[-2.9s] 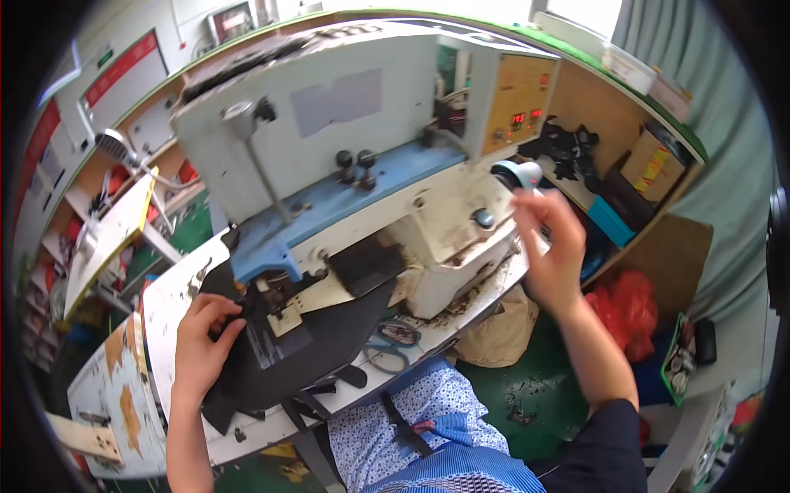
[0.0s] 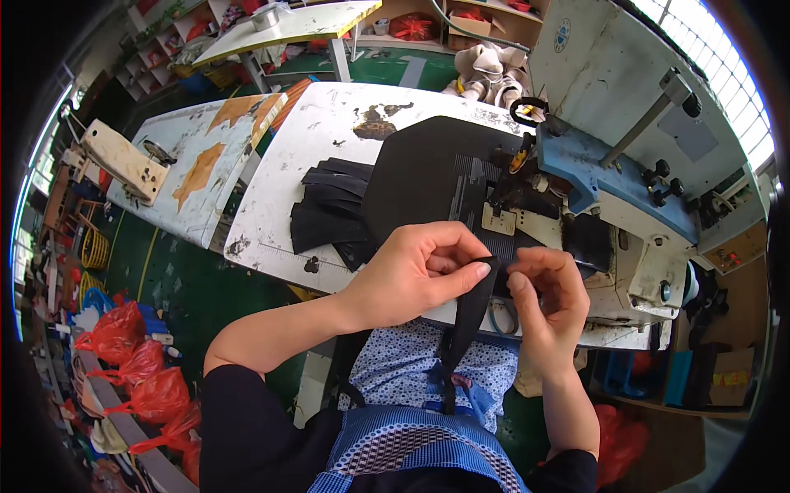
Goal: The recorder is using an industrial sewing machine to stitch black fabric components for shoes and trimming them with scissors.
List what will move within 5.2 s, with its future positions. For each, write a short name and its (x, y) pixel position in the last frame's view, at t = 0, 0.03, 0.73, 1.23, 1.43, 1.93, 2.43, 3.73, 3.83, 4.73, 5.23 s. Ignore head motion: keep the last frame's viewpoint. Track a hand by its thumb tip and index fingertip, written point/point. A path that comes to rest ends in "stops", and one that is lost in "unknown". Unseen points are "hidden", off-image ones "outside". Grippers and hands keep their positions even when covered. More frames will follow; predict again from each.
black fabric strip: (472, 308) (472, 308) (482, 305) (489, 313) (484, 306) (476, 267) (477, 276) (481, 210) (481, 211) (486, 211) (473, 260)
left hand: (480, 279)/(484, 268) (480, 277)/(484, 266) (486, 279)/(494, 265) (491, 277)/(498, 265) (484, 270)/(488, 262) (496, 279)/(506, 262) (479, 301)/(494, 285) (467, 211)/(480, 202) (467, 211)/(481, 203) (464, 219)/(480, 212) (448, 234)/(467, 221)
right hand: (507, 279)/(521, 251) (511, 277)/(520, 255) (505, 276)/(504, 269) (512, 273)/(509, 273) (508, 277)/(506, 277) (525, 267)/(531, 247) (504, 287)/(511, 275) (448, 289)/(488, 219) (447, 290)/(489, 220) (457, 292)/(495, 233) (474, 340)/(470, 280)

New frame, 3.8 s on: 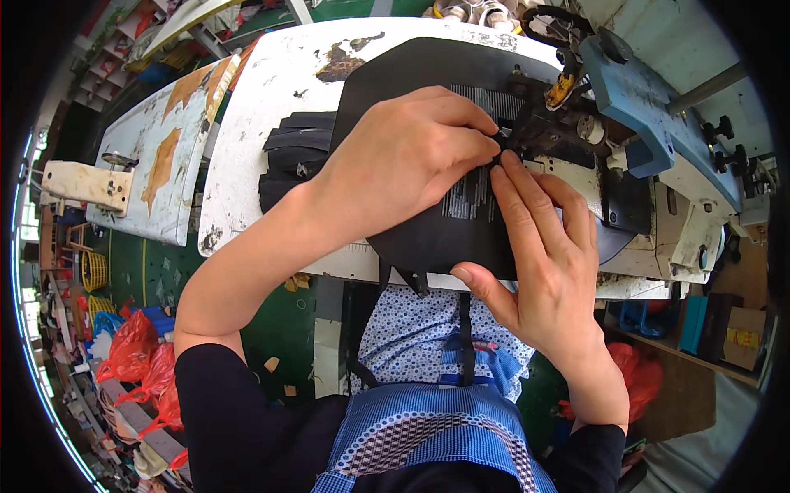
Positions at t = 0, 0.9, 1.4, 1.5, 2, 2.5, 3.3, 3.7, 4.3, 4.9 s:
black fabric strip: (491, 160) (499, 161) (487, 230) (491, 230) (521, 228) (522, 227) (524, 212) (522, 192) (514, 165) (499, 109)
left hand: (472, 161)/(489, 149) (470, 173)/(490, 162) (449, 197)/(474, 177) (452, 202)/(474, 178) (485, 194)/(500, 166) (488, 200)/(504, 173) (490, 194)/(496, 160) (493, 195)/(495, 157) (493, 189)/(493, 149) (488, 160)/(490, 121)
right hand: (455, 269)/(504, 172) (469, 273)/(514, 191) (494, 327)/(485, 258) (507, 325)/(498, 271) (534, 289)/(534, 259) (530, 297)/(526, 270) (529, 282)/(525, 252) (517, 286)/(525, 245) (503, 266)/(518, 220) (486, 246)/(507, 191)

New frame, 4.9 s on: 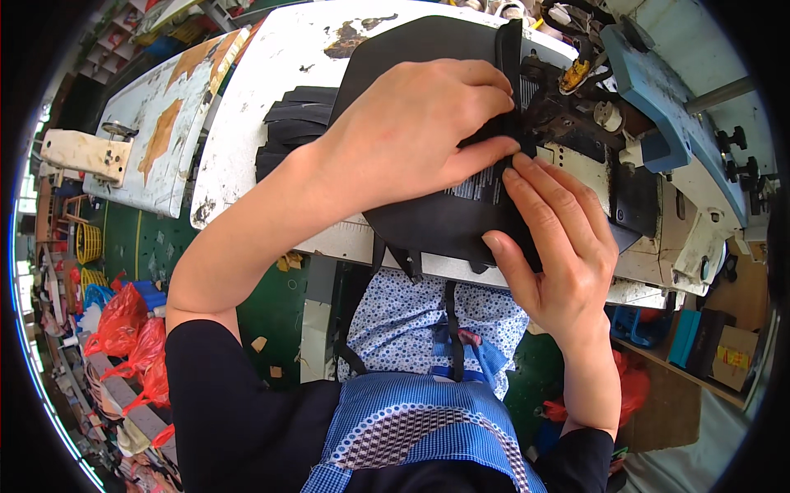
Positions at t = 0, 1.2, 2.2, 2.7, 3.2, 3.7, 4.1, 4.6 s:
black fabric strip: hidden hidden (457, 270) (558, 232) (544, 224) (539, 210) (524, 219) (520, 195)
bunch of folded black strips: (400, 259) (400, 259) (412, 243) (402, 255) stops
left hand: (496, 143)/(502, 104) (329, 111)/(332, 95) (413, 244)/(418, 234) (395, 243)/(417, 230) (511, 249)/(509, 167) (520, 219)/(515, 154) (509, 204)/(512, 153) (502, 211)/(506, 150)
right hand: (489, 232)/(515, 176) (495, 260)/(495, 248) (476, 281)/(461, 261) (570, 259)/(600, 257) (534, 254)/(562, 215) (529, 258)/(537, 231) (514, 284)/(516, 240) (496, 282)/(516, 235)

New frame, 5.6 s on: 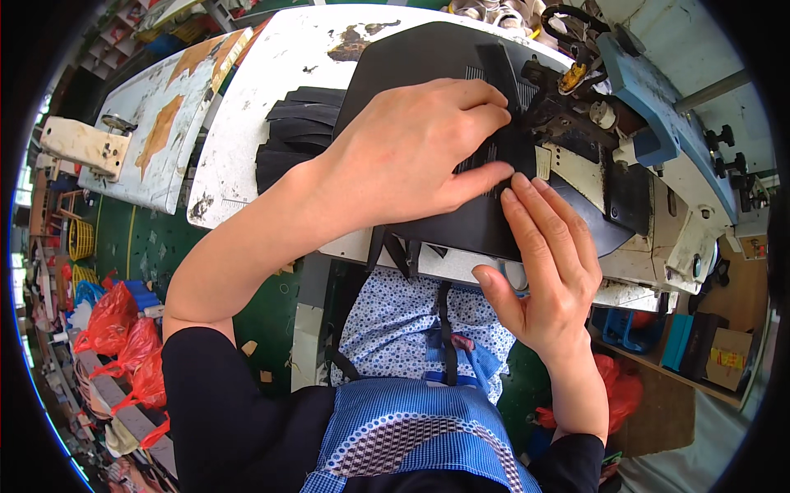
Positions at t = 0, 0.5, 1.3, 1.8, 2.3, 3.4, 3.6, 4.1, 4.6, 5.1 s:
black fabric strip: (516, 138) (507, 104) (490, 60) (457, 75) (439, 100) (488, 191) (524, 194) (526, 204) (525, 201) (526, 189)
left hand: (490, 167)/(498, 118) (487, 134)/(492, 91) (484, 119)/(495, 112) (490, 128)/(502, 120) (491, 126)/(501, 117) (453, 154)/(471, 139) (489, 163)/(498, 140) (501, 178)/(509, 155) (502, 183)/(511, 159) (498, 168)/(503, 145)
right hand: (472, 260)/(512, 196) (451, 250)/(504, 166) (432, 249)/(501, 151) (441, 237)/(513, 154) (442, 240)/(512, 158) (494, 259)/(486, 214) (527, 238)/(530, 206) (530, 258)/(524, 229) (527, 263)/(523, 231) (526, 256)/(524, 222)

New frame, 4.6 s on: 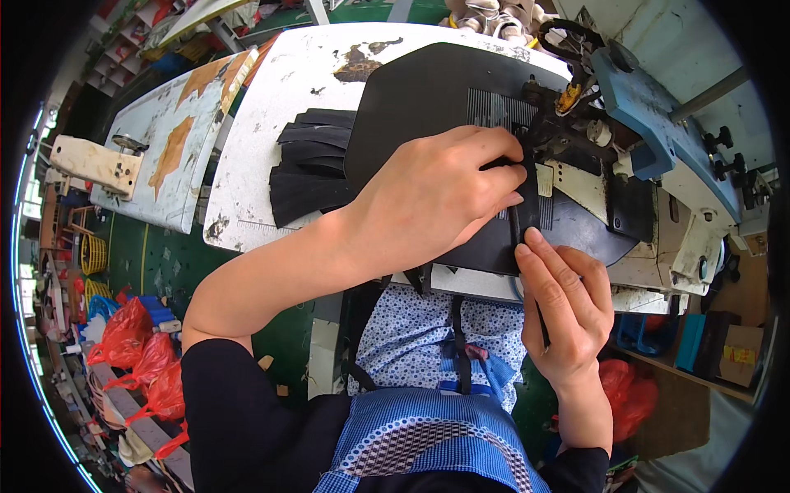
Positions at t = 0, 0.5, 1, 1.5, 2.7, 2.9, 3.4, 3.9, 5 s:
black fabric strip: (530, 218) (530, 206) (528, 188) (522, 163) (501, 68) (504, 60) (342, 62) (287, 222) (451, 252)
bunch of folded black strips: (417, 279) (417, 279) (417, 279) (417, 279) (417, 279) (417, 279) (417, 279) (417, 279) (451, 241)
left hand: (508, 201)/(515, 178) (504, 187)/(507, 165) (508, 201)/(507, 163) (504, 196)/(505, 156) (499, 85)/(503, 43) (503, 72)/(509, 36) (353, 98)/(362, 47) (291, 240)/(282, 225) (437, 258)/(443, 238)
right hand: (534, 276)/(528, 247) (532, 269)/(528, 239) (512, 282)/(527, 242) (507, 261)/(524, 219) (487, 241)/(514, 179) (490, 241)/(515, 180) (503, 231)/(518, 185) (472, 317)/(467, 306) (471, 256)/(464, 232)

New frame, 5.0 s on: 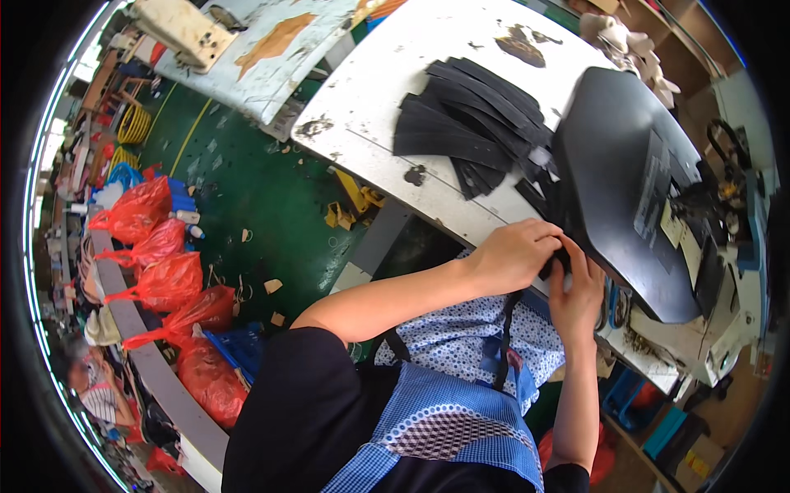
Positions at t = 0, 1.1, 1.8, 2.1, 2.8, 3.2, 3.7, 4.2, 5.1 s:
blue-handled scissors: (614, 306) (609, 311) (561, 386) (559, 372) (530, 379) (527, 378) (521, 393) (614, 312) (614, 315)
small stack of black fabric strips: hidden (478, 237) (508, 350) (507, 363) (520, 353) (518, 359) (524, 368) (500, 272) (531, 243)
bunch of folded black strips: (555, 246) (568, 269) (568, 269) (568, 269) (568, 269) (568, 269) (568, 269) (568, 269) hidden
left hand: (538, 255)/(551, 241) (495, 237)/(508, 215) (528, 367)/(527, 358) (532, 371)/(528, 368) (537, 340)/(537, 346) (533, 350)/(532, 352) (543, 358)/(538, 363) (515, 221)/(525, 228) (533, 209)/(535, 183)
right hand: (563, 268)/(567, 244) (608, 318)/(627, 303) (541, 398)/(557, 384) (543, 393)/(561, 377) (506, 400)/(532, 382) (498, 394)/(532, 376) (499, 397)/(513, 407) (609, 311)/(631, 299) (553, 282)/(555, 260)

